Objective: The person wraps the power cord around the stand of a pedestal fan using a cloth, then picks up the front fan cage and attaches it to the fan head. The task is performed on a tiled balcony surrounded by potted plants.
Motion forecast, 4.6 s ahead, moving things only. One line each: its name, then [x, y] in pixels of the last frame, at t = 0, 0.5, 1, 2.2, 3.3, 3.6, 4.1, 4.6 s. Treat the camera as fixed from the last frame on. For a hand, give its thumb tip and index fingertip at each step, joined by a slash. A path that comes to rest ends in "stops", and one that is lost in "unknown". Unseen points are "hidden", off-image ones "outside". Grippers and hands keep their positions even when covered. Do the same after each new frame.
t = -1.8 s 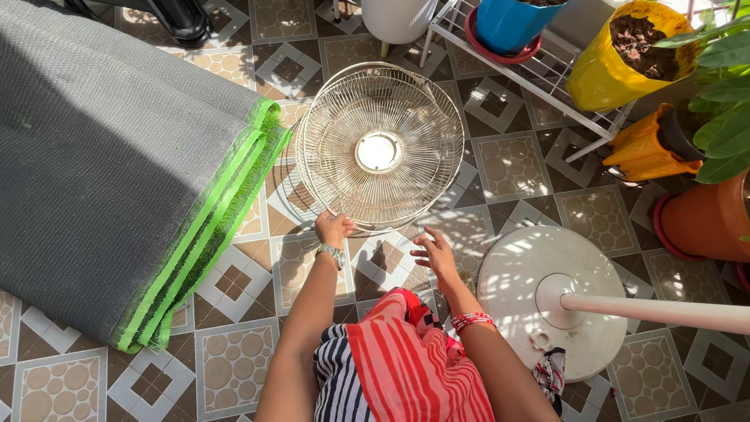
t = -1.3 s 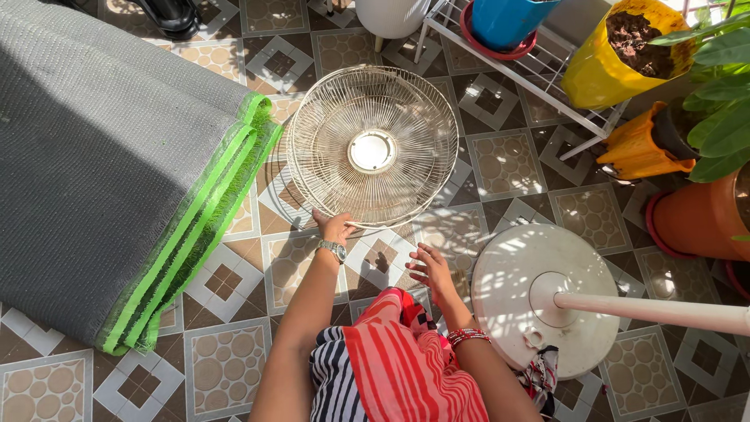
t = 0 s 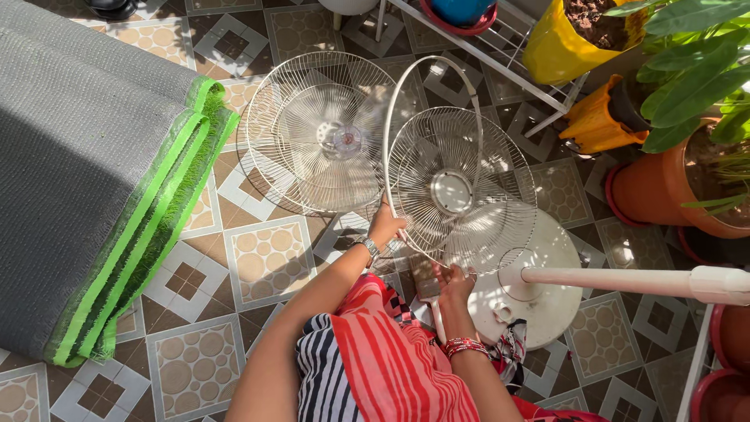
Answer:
thin white fan rim ring: [434, 155] [404, 169] stops
wire fan cage with perforated hub: [326, 134] [326, 134] [328, 138] [307, 181] [191, 238] [254, 201] [278, 211] [298, 189]
translucent plastic fan blade: [343, 141] [343, 141] [343, 141] [331, 181] [332, 192] [447, 192] [453, 192] [453, 192]
left hand: [404, 223]/[393, 188] [369, 204]/[372, 213] [312, 188]/[311, 197] [294, 243]/[293, 239] [168, 331]/[161, 310] [223, 296]/[217, 271] [232, 299]/[226, 274] [245, 293]/[240, 259]
right hand: [458, 260]/[454, 261] [473, 258]/[475, 257] [436, 267]/[434, 259] [369, 259]/[369, 247] [394, 261]/[385, 254] [450, 254]/[448, 248] [475, 240]/[477, 237] [444, 241]/[440, 224]

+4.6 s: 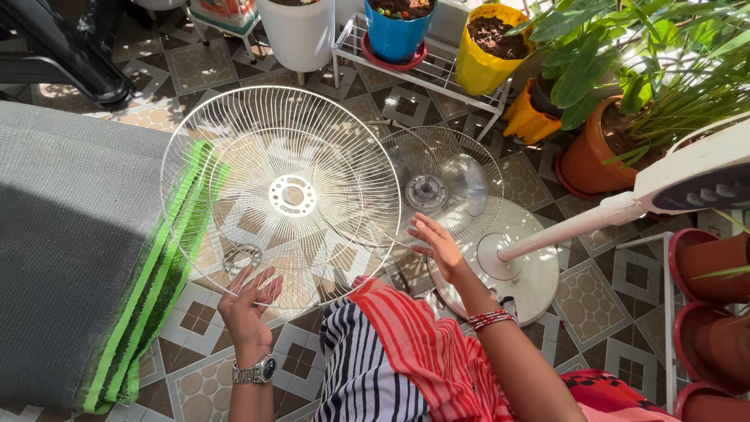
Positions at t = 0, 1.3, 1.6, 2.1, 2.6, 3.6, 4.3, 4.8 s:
wire fan cage with perforated hub: [292, 195] outside outside outside outside outside outside outside
left hand: [261, 292]/[252, 268] [385, 292]/[400, 209] [600, 223]/[666, 133] [661, 218]/[732, 145] [677, 212]/[738, 144] [699, 204]/[724, 146] [697, 195]/[729, 150] [693, 194]/[733, 156]
right hand: [421, 225]/[417, 215] outside outside outside outside outside outside outside

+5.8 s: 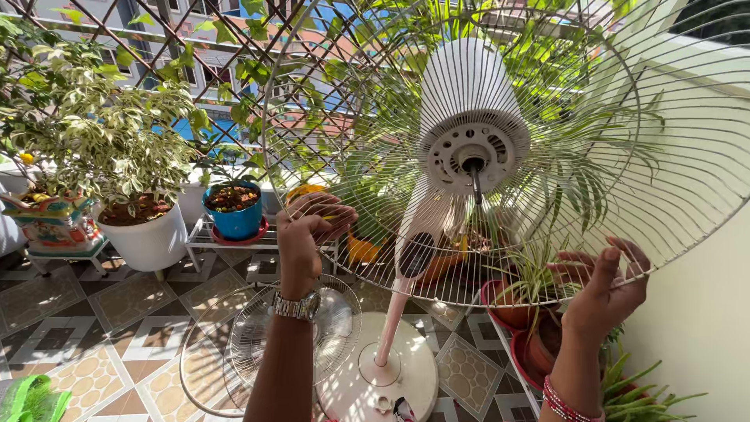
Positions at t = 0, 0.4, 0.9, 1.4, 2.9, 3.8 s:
wire fan cage with perforated hub: [471, 158] [478, 153] [475, 153] stops
left hand: [324, 220]/[335, 196] [330, 207]/[337, 190] [334, 221]/[338, 205] [319, 210]/[327, 201] [311, 197]/[290, 171] [305, 186]/[263, 153]
right hand: [616, 252]/[615, 241] [595, 233]/[584, 236] [593, 233]/[572, 236] [580, 236]/[553, 241] [543, 252]/[517, 249] [611, 256]/[655, 238]

